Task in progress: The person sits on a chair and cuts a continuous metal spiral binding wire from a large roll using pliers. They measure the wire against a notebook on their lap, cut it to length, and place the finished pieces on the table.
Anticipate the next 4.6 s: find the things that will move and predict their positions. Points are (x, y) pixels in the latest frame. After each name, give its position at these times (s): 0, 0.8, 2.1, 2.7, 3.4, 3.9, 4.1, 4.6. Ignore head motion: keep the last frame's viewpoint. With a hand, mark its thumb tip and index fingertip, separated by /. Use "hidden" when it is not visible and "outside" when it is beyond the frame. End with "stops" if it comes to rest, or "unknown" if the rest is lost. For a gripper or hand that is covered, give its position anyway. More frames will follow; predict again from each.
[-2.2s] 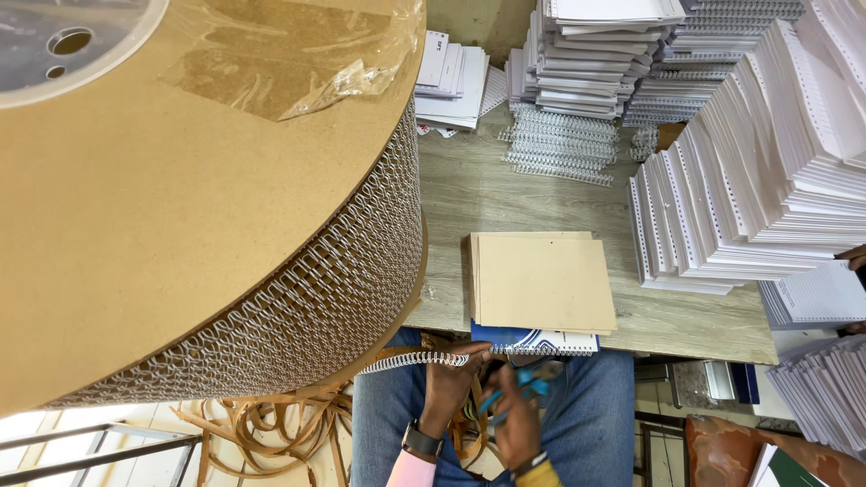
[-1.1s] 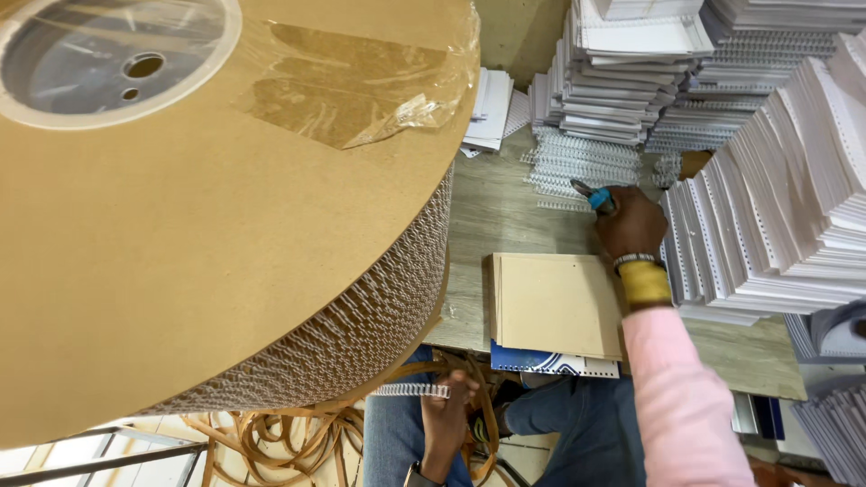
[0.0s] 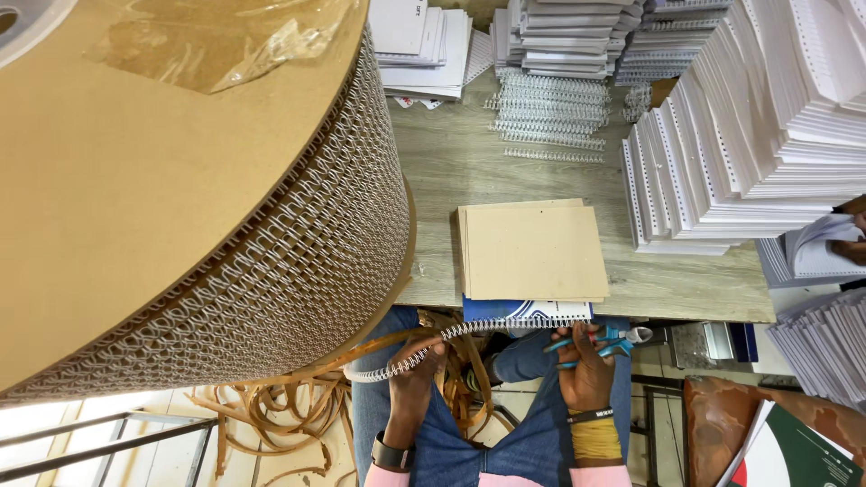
blue-handled pliers: (608, 342) (484, 370) (545, 340) (581, 182) (524, 357) (587, 365) (617, 344) (609, 346)
continuous strand of spiral binding wire: (440, 338) (420, 326) (414, 342) (416, 335) (417, 358) (445, 362) (447, 343) (432, 330)
cut piece of spiral wire: hidden hidden (527, 323) (565, 176) (546, 159) stops
left hand: (444, 353)/(447, 348) (470, 325)/(480, 326) (485, 334)/(479, 325) (480, 326)/(478, 322) (472, 352)/(502, 360) (470, 354)/(490, 357) (417, 351)/(433, 348) (459, 335)/(458, 355)
right hand: (580, 335)/(587, 338) (479, 395)/(483, 380) (523, 326)/(520, 338) (585, 201)/(593, 199) (492, 374)/(493, 367) (557, 363)/(565, 359) (592, 333)/(602, 341) (588, 330)/(589, 341)

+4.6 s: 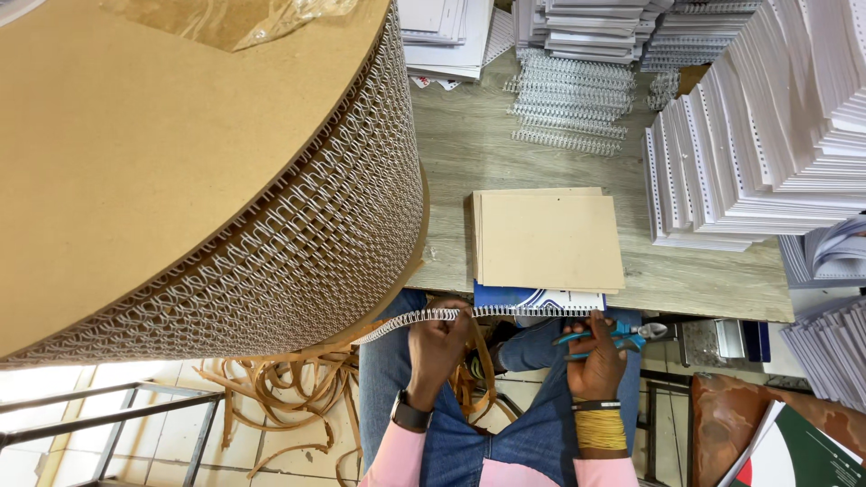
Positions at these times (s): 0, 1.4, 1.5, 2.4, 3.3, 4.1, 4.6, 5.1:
blue-handled pliers: (620, 337) (496, 353) (496, 355) (615, 196) (564, 362) (611, 333) (592, 338) (511, 355)
continuous strand of spiral binding wire: (440, 314) (424, 320) (423, 321) (422, 324) (437, 352) (426, 318) stops
cut piece of spiral wire: hidden (544, 314) (546, 314) (575, 177) (565, 146) stops
left hand: (467, 320)/(465, 340) (499, 317)/(499, 310) (498, 316)/(501, 311) (491, 314)/(491, 312) (511, 347)/(531, 343) (466, 324)/(467, 338) (472, 321)/(475, 314) (482, 314)/(490, 310)
right hand: (599, 321)/(599, 332) (478, 372)/(490, 381) (478, 374)/(489, 380) (601, 209)/(607, 199) (533, 364)/(539, 367) (597, 322)/(594, 327) (576, 330)/(571, 331) (506, 381)/(513, 358)

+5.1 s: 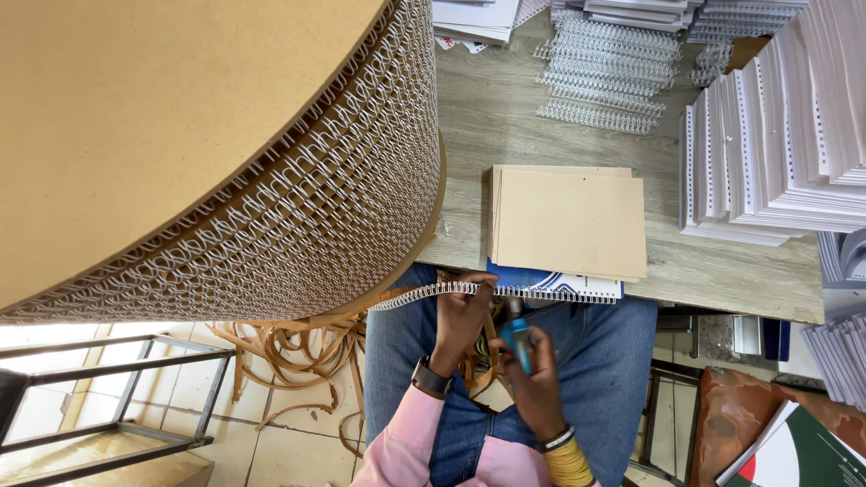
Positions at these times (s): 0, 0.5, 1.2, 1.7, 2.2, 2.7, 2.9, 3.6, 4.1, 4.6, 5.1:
blue-handled pliers: (517, 334) (502, 331) (526, 326) (623, 339) (598, 112) (541, 343) (571, 350) (634, 321) (628, 324) (500, 330) (503, 326)
continuous strand of spiral binding wire: (433, 289) (433, 286) (430, 298) (425, 300) (417, 302) (447, 324) (456, 331) (447, 307) (431, 288) stops
cut piece of spiral wire: hidden hidden (562, 291) (596, 305) (587, 114) (590, 129) stops
left hand: (491, 292)/(499, 289) (490, 289)/(501, 287) (501, 301)/(506, 294) (489, 291)/(490, 285) (477, 287)/(481, 296) (487, 322)/(526, 317) (520, 331)/(540, 326) (456, 312)/(465, 307) (475, 298)/(471, 307) (490, 285)/(507, 291) (489, 291)/(505, 291)
right hand: (510, 360)/(519, 338) (496, 353)/(502, 340) (508, 326)/(504, 331) (581, 316)/(581, 305) (605, 140)/(614, 126) (511, 357)/(517, 350) (531, 363)/(539, 351) (608, 312)/(614, 314) (603, 310)/(607, 314) (499, 360)/(502, 349) (497, 352)/(503, 337)

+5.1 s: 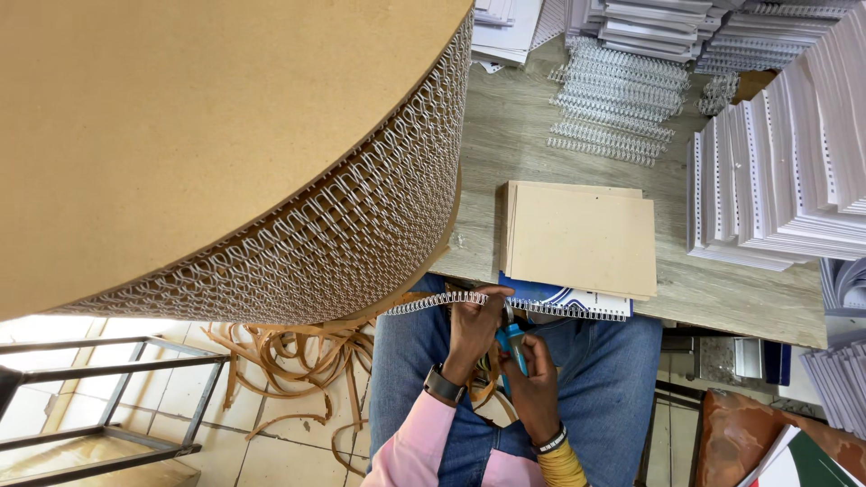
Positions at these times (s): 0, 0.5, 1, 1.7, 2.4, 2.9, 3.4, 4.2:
blue-handled pliers: (510, 338) (510, 349) (578, 351) (609, 356) (607, 144) (524, 376) (523, 387) (527, 383)
continuous strand of spiral binding wire: (437, 299) (441, 304) (435, 308) (438, 310) (432, 316) (430, 347) stops
cut piece of spiral wire: hidden (574, 311) (567, 309) (596, 339) (599, 150) (605, 158) stops
left hand: (499, 303)/(514, 303) (516, 312)/(516, 303) (510, 313)/(509, 302) (512, 318)/(510, 306) (499, 312)/(503, 316) (456, 351)/(499, 354) (455, 361)/(481, 369) (448, 361)/(462, 375)
right hand: (504, 364)/(510, 349) (494, 358)/(497, 372) (563, 331)/(554, 327) (601, 343)/(591, 337) (615, 170)/(613, 165) (497, 382)/(494, 378) (491, 393)/(488, 391) (498, 389)/(491, 384)

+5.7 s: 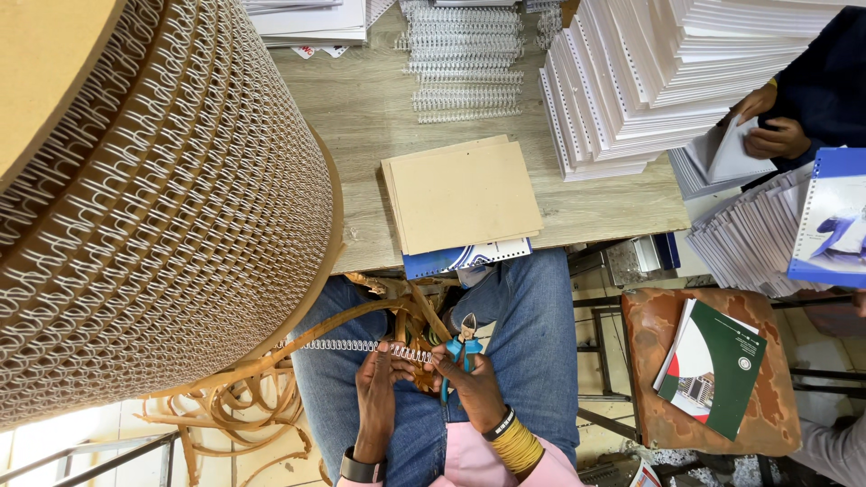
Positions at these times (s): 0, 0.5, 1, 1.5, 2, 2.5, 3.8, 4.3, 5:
blue-handled pliers: (463, 348) (463, 346) (463, 346) (464, 345) (464, 345) (680, 338) (625, 351) (467, 349) (463, 352)
right hand: (437, 364)/(432, 360) (438, 364)/(432, 360) (437, 364)/(432, 359) (438, 363)/(433, 359) (439, 362)/(433, 358) (643, 342)/(659, 366) (606, 366)/(604, 379) (452, 369)/(450, 376) (441, 379)/(451, 379)

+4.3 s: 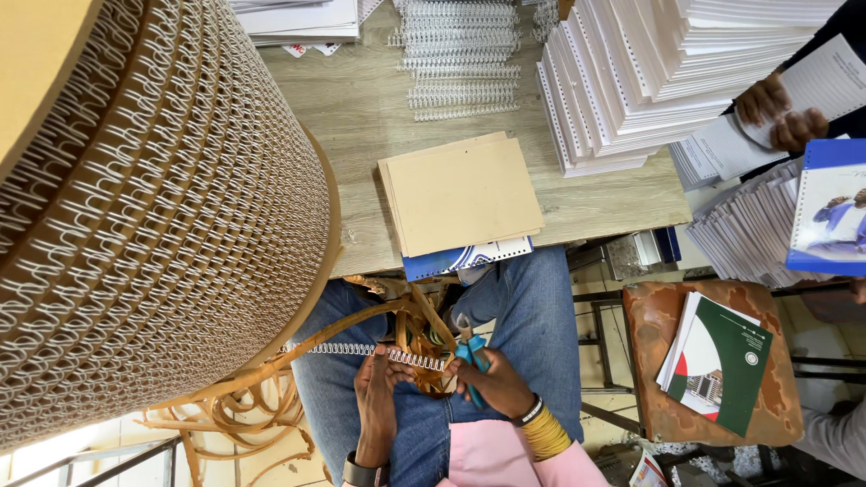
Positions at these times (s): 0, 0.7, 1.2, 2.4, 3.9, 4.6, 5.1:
blue-handled pliers: (470, 349) (466, 353) (466, 341) (436, 372) (547, 336) (549, 329) (548, 329)
continuous strand of spiral binding wire: (379, 350) (380, 350) (373, 364) (354, 375) (340, 392) (325, 391) (327, 391)
left hand: (383, 356)/(401, 362) (397, 358)/(411, 356) (396, 371)/(408, 364) (396, 387)/(410, 382) (374, 391)/(377, 379) (362, 386)/(366, 375) (363, 387)/(366, 375)
right hand: (455, 370)/(453, 377) (445, 381)/(455, 380) (440, 373)/(445, 369) (414, 406)/(422, 403) (554, 321)/(536, 328) (572, 317)/(544, 311) (566, 317)/(540, 314)

